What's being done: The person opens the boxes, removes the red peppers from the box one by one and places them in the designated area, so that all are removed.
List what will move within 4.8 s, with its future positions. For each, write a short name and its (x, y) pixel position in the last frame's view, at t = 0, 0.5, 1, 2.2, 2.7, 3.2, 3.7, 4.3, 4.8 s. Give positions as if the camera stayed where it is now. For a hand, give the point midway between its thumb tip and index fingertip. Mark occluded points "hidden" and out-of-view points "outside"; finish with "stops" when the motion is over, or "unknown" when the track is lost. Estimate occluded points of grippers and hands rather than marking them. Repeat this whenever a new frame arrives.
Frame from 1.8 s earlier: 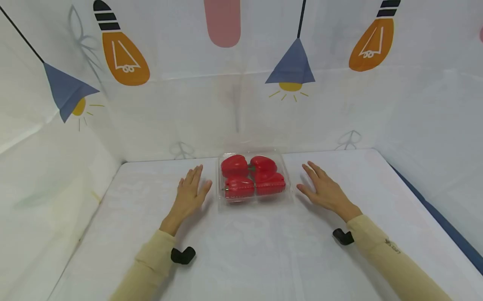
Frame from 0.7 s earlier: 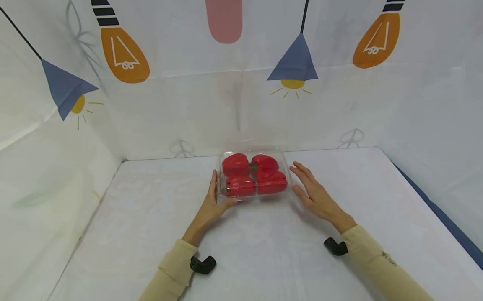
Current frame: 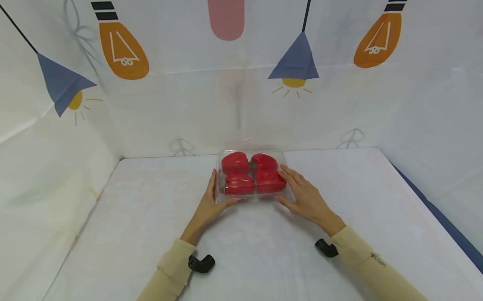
right hand: (279, 187) (277, 187) (277, 187) (279, 186) (279, 187) (280, 189) (282, 185) (292, 166) (294, 146)

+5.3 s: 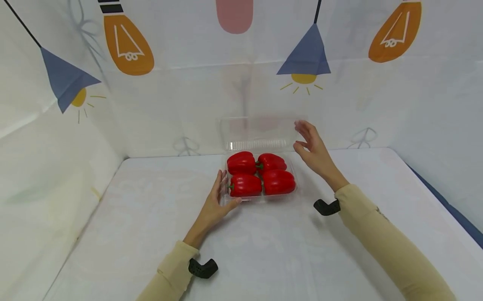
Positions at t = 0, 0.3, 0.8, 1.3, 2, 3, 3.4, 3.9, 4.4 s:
right hand: (300, 132) (296, 133) (293, 139) (292, 143) (293, 149) (280, 177) (276, 184) stops

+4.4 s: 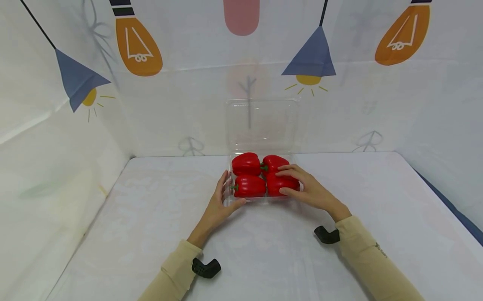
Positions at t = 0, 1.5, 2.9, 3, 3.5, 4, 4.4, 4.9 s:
red bell pepper: (283, 184) (286, 180) (289, 174) (290, 173) (295, 167) (301, 162) (305, 160) (307, 159)
right hand: (280, 185) (287, 177) (296, 168) (298, 166) (306, 159) (314, 155) (318, 153) (321, 152)

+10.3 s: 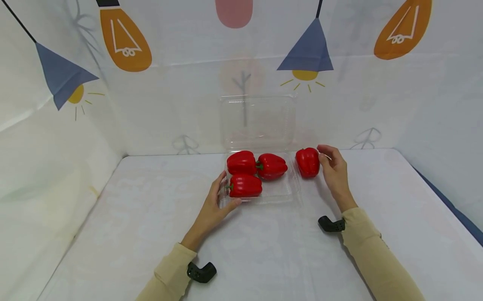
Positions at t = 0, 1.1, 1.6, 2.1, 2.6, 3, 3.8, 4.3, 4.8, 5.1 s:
right hand: (323, 149) (302, 158) (290, 165) (281, 173) (269, 169) (269, 167) (270, 167) (270, 167) (272, 164) (273, 161)

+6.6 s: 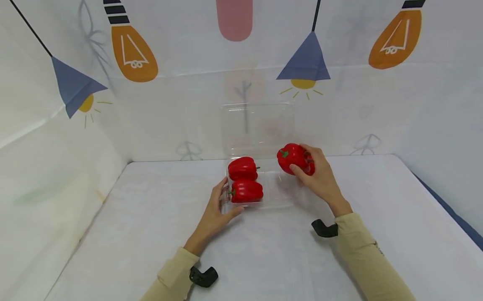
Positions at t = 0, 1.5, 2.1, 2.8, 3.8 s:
red bell pepper: (294, 159) (316, 152) (327, 153) (332, 154) (333, 159)
right hand: (299, 158) (325, 148) (339, 145) (345, 146) (346, 151)

